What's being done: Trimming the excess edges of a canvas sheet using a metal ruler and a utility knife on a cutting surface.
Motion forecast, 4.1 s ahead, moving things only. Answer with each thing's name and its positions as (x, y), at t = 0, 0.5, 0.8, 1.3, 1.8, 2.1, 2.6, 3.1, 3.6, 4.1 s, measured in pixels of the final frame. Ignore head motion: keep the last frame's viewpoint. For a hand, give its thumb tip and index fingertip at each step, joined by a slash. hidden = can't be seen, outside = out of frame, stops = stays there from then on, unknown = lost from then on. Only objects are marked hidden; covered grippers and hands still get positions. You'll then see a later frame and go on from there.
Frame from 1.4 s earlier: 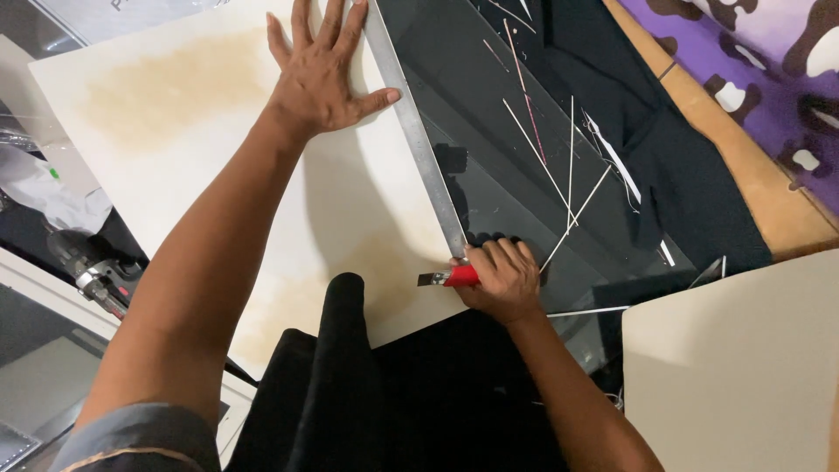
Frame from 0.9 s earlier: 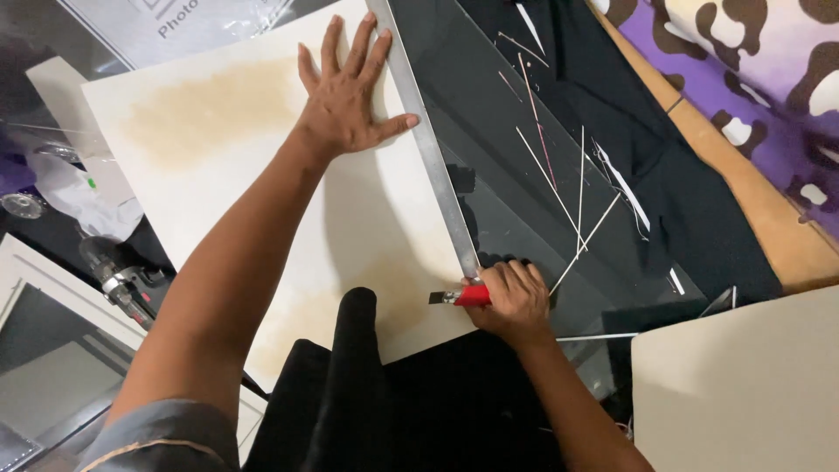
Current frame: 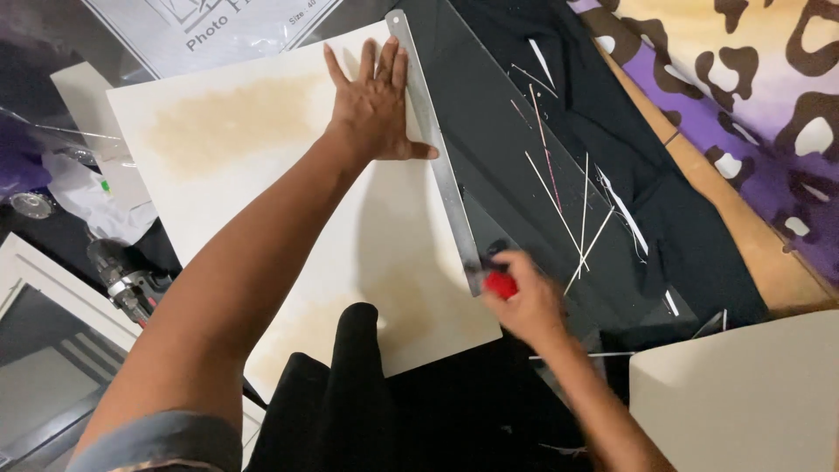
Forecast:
red utility knife: (498, 283) (503, 131) (444, 49) (411, 34) (415, 49) (418, 66) (441, 127) (452, 156) (450, 163) (456, 169)
left hand: (438, 153)/(402, 46) (437, 154)/(407, 40) (438, 154)/(407, 42) (439, 152)/(411, 48) (441, 148)/(413, 48) (440, 146)/(417, 50) (440, 149)/(407, 99) (440, 149)/(409, 107) (440, 154)/(417, 111) (440, 153)/(414, 118)
right hand: (486, 283)/(509, 259) (500, 136)/(483, 115) (439, 73)/(446, 33) (413, 58)/(415, 17) (417, 74)/(416, 29) (425, 88)/(421, 44) (446, 147)/(442, 103) (459, 177)/(451, 131) (457, 183)/(454, 143) (460, 186)/(457, 148)

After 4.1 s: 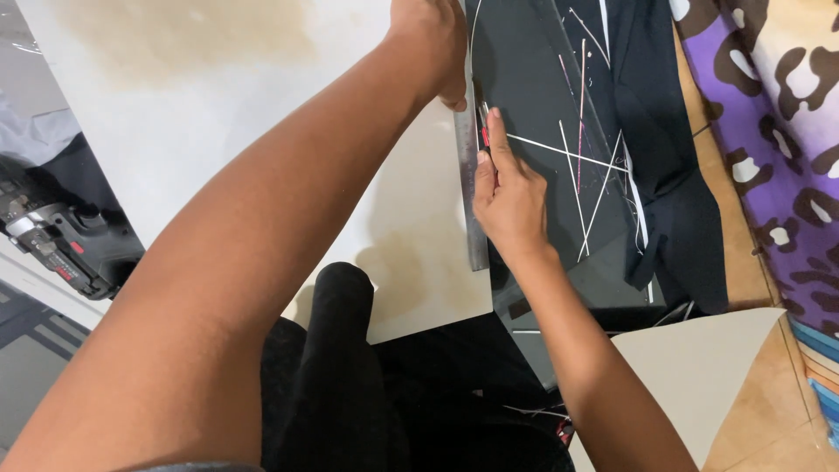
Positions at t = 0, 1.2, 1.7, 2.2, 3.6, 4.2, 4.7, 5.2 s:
red utility knife: (486, 138) (478, 140) (483, 190) (487, 189) (492, 242) (496, 255) (510, 273) (507, 264)
metal ruler: (465, 114) (462, 114) (459, 114) (467, 125) (474, 160) (479, 160) (476, 152) (469, 160)
left hand: (462, 111)/(436, 60) (455, 105)/(443, 79) (454, 104)/(441, 75) (452, 107)/(458, 84) (475, 204)/(464, 139) (473, 207)/(463, 144) (476, 212)/(469, 138) (487, 263)/(471, 160)
right hand: (485, 158)/(496, 114) (482, 165)/(486, 115) (476, 212)/(490, 168) (476, 214)/(495, 166) (482, 264)/(498, 225) (497, 281)/(500, 234) (502, 292)/(517, 260) (469, 279)/(497, 272)

